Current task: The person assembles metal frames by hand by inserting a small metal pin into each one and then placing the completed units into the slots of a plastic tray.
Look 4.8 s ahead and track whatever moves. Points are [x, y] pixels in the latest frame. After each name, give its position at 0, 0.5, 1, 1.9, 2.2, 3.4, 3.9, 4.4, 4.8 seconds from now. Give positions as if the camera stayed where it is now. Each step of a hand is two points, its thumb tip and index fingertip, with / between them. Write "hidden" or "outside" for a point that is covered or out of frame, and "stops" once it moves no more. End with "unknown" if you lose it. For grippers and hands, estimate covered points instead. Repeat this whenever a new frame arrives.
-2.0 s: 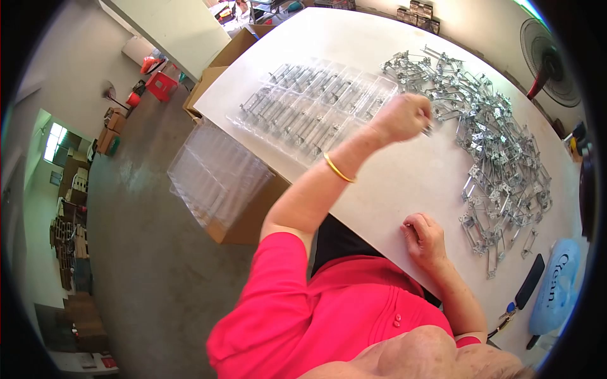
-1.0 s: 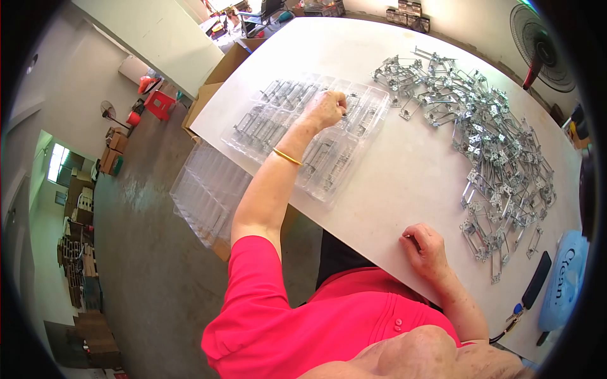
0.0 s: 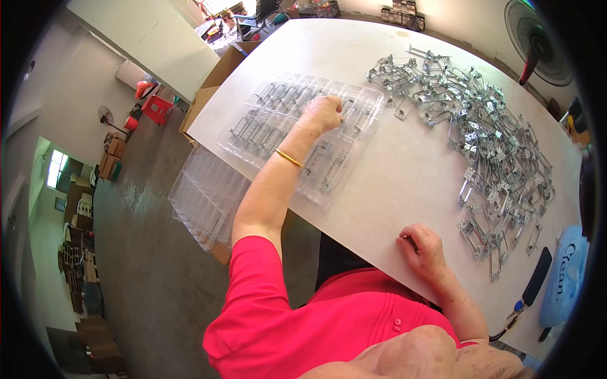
metal frame with end plates: hidden hidden hidden hidden [494, 174] [437, 177] [447, 191] [448, 198] [445, 190]
small metal pin: [403, 238] [404, 237] [404, 241] hidden hidden hidden [447, 207] [458, 209] [458, 210]
left hand: [340, 116]/[339, 113] [312, 96]/[318, 96] [429, 145]/[428, 144] [487, 198]/[496, 190] [488, 193]/[494, 190] [445, 170]/[445, 172] [451, 185]/[449, 184] [450, 186]/[452, 191] [445, 174]/[456, 183]
right hand: [404, 239]/[407, 237] [403, 240]/[408, 237] [405, 247]/[410, 243] [402, 251]/[408, 247] [401, 250]/[407, 246] [428, 224]/[431, 220] [443, 213]/[450, 211] [454, 210]/[456, 211] [453, 210]/[456, 210]

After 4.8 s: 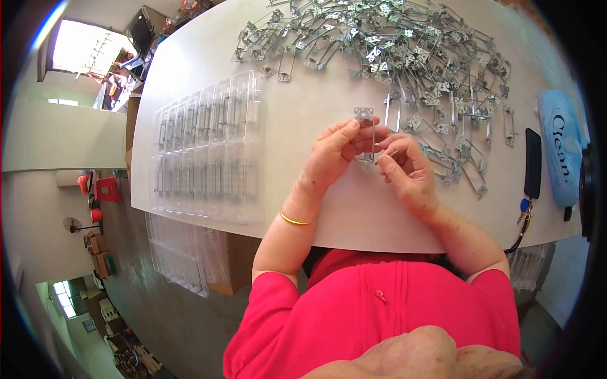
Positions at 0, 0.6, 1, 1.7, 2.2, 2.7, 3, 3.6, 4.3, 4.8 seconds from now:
metal frame with end plates: [365, 136] [367, 154] [368, 151] [370, 149] [369, 152] [366, 156] [358, 148] [376, 141] [380, 147] [379, 165]
small metal pin: [391, 154] [406, 139] [406, 136] [393, 137] [385, 132] [390, 139] [394, 131] [387, 140] [386, 136] [400, 133]
left hand: [354, 121]/[377, 120] [366, 132]/[382, 136] [365, 127]/[383, 134] [365, 133]/[382, 130] [370, 134]/[382, 126] [364, 134]/[382, 129] [349, 124]/[365, 125] [369, 139]/[372, 135] [382, 154]/[381, 143] [387, 169]/[384, 159]
right hand: [385, 158]/[389, 155] [406, 145]/[404, 135] [409, 141]/[406, 134] [399, 143]/[399, 135] [394, 146]/[389, 134] [396, 147]/[393, 135] [400, 143]/[397, 132] [394, 151]/[392, 148] [393, 145]/[389, 137] [400, 138]/[399, 140]

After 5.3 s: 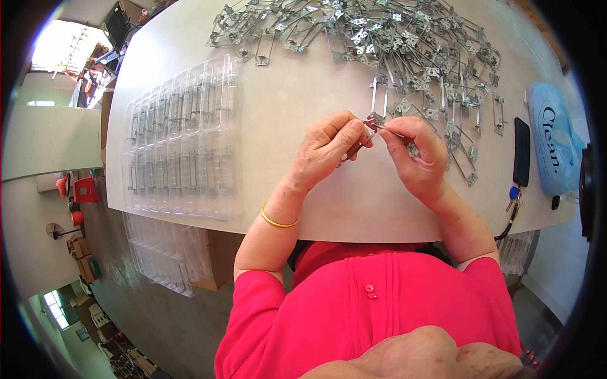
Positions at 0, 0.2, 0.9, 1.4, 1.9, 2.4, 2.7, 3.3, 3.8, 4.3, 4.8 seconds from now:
metal frame with end plates: [358, 144] [362, 140] [363, 149] [363, 141] [368, 116] [348, 119] [361, 129] [363, 121] [371, 127] [374, 143] [377, 148]
small metal pin: [391, 132] [382, 132] [386, 127] [389, 120] [406, 109] [393, 116] [395, 116] [390, 114] [388, 115] [396, 146] [400, 136]
left hand: [358, 121]/[362, 142] [363, 127]/[366, 144] [367, 129]/[368, 147] [343, 108]/[368, 123] [363, 131]/[370, 101] [326, 107]/[357, 106] [345, 109]/[381, 127] [361, 121]/[374, 116] [368, 134]/[370, 127] [372, 143]/[371, 140] [377, 147]/[383, 162]
right hand: [387, 133]/[392, 127] [384, 135]/[391, 134] [391, 127]/[397, 126] [396, 130]/[401, 125] [414, 114]/[416, 113] [406, 121]/[405, 121] [405, 124]/[405, 119] [398, 123]/[396, 114] [400, 117]/[382, 119] [394, 125]/[395, 131] [407, 109]/[403, 117]

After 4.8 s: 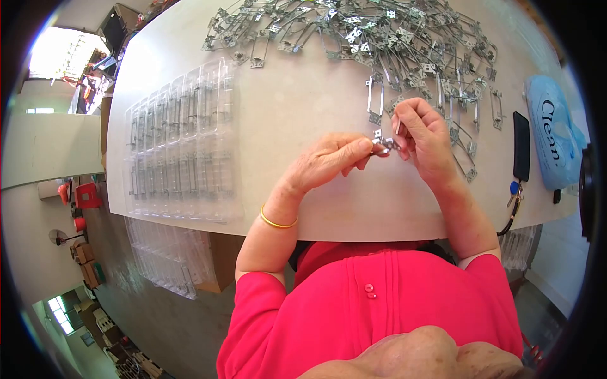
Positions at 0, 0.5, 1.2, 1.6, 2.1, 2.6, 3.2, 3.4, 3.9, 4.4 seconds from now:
metal frame with end plates: [373, 147] [361, 146] [360, 120] [365, 122] [370, 135] [357, 134] [367, 127] [356, 118] [357, 115] [358, 121]
small metal pin: [396, 135] [391, 123] [382, 115] [378, 110] [381, 122] [388, 115] [377, 113] [377, 118] [390, 111] [381, 113]
left hand: [372, 147]/[380, 160] [361, 125]/[376, 147] [357, 122]/[366, 125] [367, 132]/[368, 123] [371, 141]/[370, 130] [353, 117]/[374, 134] [362, 126]/[375, 130] [349, 114]/[367, 118] [356, 122]/[361, 112] [366, 136]/[362, 101]
right hand: [403, 106]/[399, 115] [402, 126]/[405, 116] [392, 126]/[401, 127] [388, 121]/[387, 134] [387, 128]/[388, 126] [404, 118]/[408, 113] [383, 128]/[388, 138] [387, 129]/[389, 141] [393, 125]/[393, 127] [387, 127]/[391, 123]

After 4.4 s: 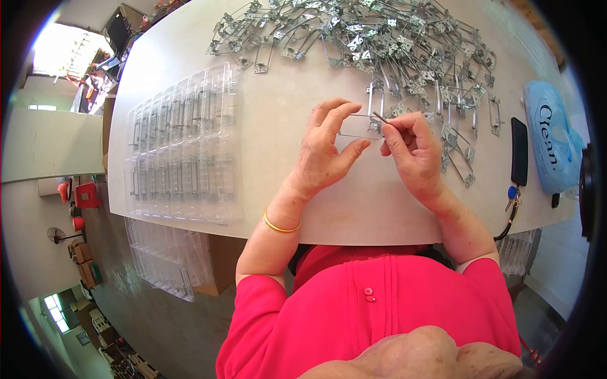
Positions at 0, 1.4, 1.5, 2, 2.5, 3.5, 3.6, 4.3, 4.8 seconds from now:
metal frame with end plates: [358, 126] [330, 121] [331, 122] [294, 134] [200, 182] [216, 172] [216, 172] [222, 175] [222, 175]
small metal pin: [381, 118] [356, 145] [357, 145] [360, 142] [357, 145] [356, 144] [356, 144] [335, 204] [337, 208]
left hand: [367, 141]/[363, 107] [315, 126]/[314, 122] [318, 127]/[313, 123] [285, 149]/[280, 151] [198, 197]/[196, 200] [216, 186]/[208, 185] [216, 187]/[208, 186] [308, 148]/[300, 145] [377, 108]/[363, 110]
right hand: [387, 132]/[391, 128] [365, 154]/[370, 152] stops

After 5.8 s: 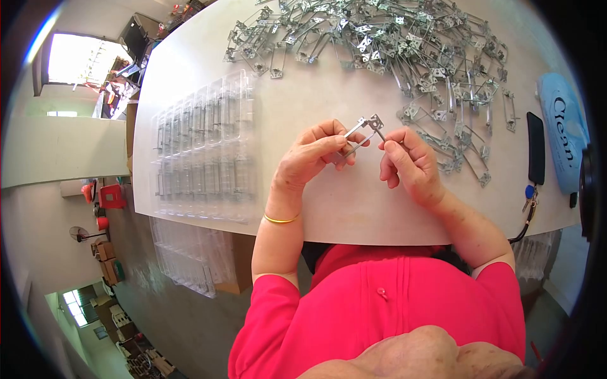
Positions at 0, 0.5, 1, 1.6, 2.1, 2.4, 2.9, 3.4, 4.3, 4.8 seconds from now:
metal frame with end plates: [355, 138] [353, 142] [360, 146] [371, 167] [355, 142] [353, 143] [362, 150] [357, 151] [360, 152] [354, 141]
small metal pin: [381, 136] [383, 133] [378, 133] [398, 147] [382, 135] [380, 135] [384, 144] [397, 138] [381, 144] [379, 144]
left hand: [343, 133]/[346, 141] [343, 141]/[343, 147] [352, 156]/[349, 150] [364, 178]/[359, 177] [344, 143]/[353, 144] [346, 150]/[346, 157] [351, 159]/[349, 162] [347, 151]/[352, 159] [356, 157]/[352, 164] [349, 145]/[354, 149]
right hand: [392, 145]/[385, 149] [393, 139]/[386, 144] [386, 141]/[379, 133] [399, 130]/[399, 139] [386, 141]/[385, 147] [384, 142]/[384, 144] [392, 131]/[378, 141] [406, 125]/[406, 127] [382, 150]/[396, 155] [386, 154]/[399, 158]

